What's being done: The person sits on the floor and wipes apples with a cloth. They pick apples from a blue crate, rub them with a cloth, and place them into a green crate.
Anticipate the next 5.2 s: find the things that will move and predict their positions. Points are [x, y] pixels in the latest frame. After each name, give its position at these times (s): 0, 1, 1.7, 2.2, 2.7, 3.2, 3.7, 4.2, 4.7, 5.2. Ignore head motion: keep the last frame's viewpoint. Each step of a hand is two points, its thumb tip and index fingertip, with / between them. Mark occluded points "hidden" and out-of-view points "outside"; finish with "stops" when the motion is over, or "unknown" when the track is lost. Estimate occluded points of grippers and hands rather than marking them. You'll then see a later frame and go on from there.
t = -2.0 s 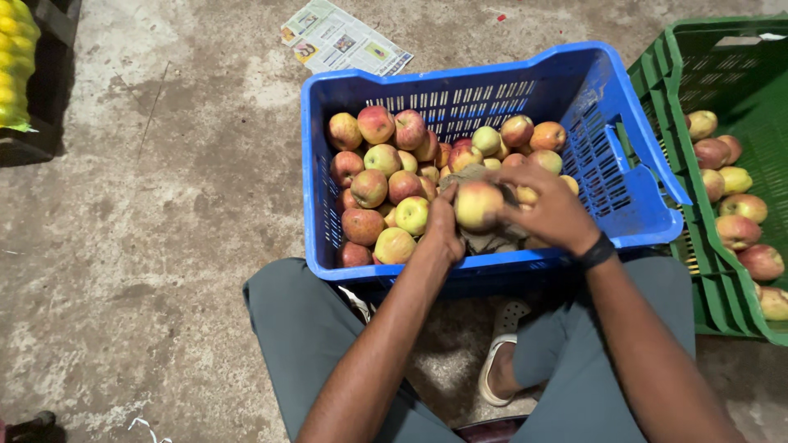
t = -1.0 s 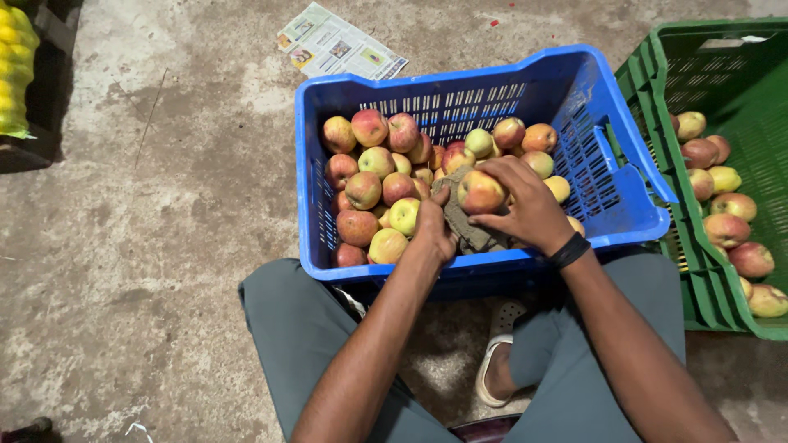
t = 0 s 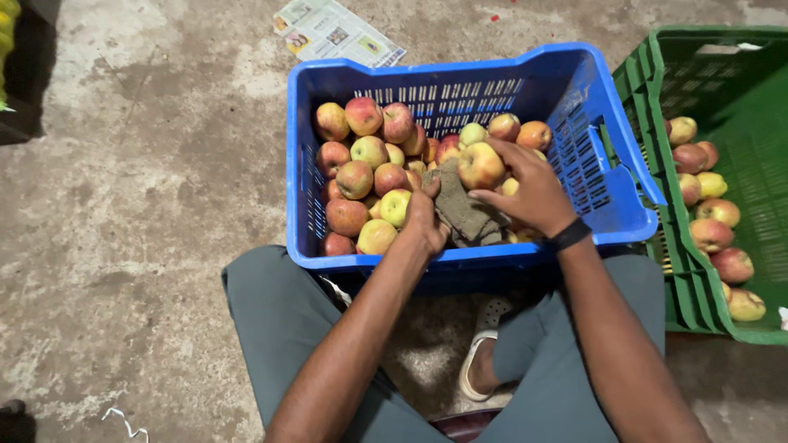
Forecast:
red-yellow apple: [480, 166] [461, 182] [465, 182] [469, 183] [467, 199] [467, 197] [470, 185] [472, 174] [480, 168] [467, 190]
grey-brown cloth: [465, 207] [461, 221] [459, 215] [457, 205] [456, 186] [460, 202] [468, 214] [468, 213] [470, 209] [463, 216]
left hand: [438, 181]/[457, 176] [441, 180]/[469, 181] [439, 177]/[465, 175] [442, 171]/[459, 167] [441, 171]/[466, 176] [445, 168]/[471, 169] [448, 166]/[470, 165] [447, 171]/[474, 169] [448, 173]/[474, 174] [443, 172]/[472, 177]
right hand: [472, 193]/[488, 141] [453, 211]/[470, 158] [465, 213]/[457, 161] [450, 201]/[470, 154] [461, 229]/[465, 172] [467, 227]/[469, 166] [473, 217]/[474, 158] [470, 209]/[475, 153] [474, 203]/[479, 148] [480, 218]/[474, 167]

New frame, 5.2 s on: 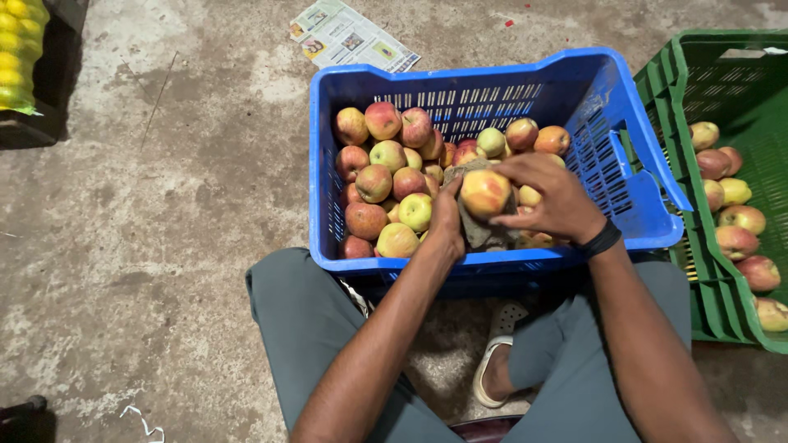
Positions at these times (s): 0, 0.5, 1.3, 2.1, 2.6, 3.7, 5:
red-yellow apple: [485, 193] [486, 180] [500, 183] [480, 191] [484, 173] [486, 175] [505, 175]
right hand: [498, 221]/[493, 170] [495, 213]/[492, 157] [490, 213]/[503, 152] [479, 217]/[474, 170] [481, 203]/[488, 151] [488, 211]/[492, 156] [498, 202]/[510, 149]

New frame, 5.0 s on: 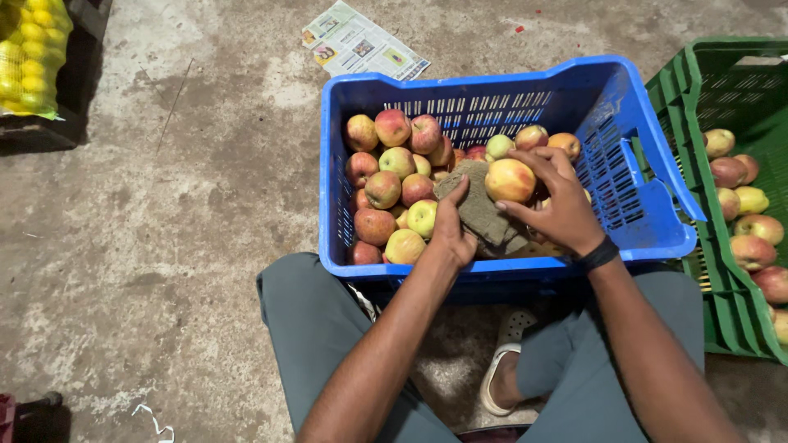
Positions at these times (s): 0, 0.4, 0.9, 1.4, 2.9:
red-yellow apple: [510, 181] [501, 195] [497, 199] [494, 200] [493, 191]
right hand: [503, 208]/[515, 155] [503, 217]/[508, 157] [497, 225]/[496, 168] [494, 226]/[494, 170] [491, 224]/[489, 168]

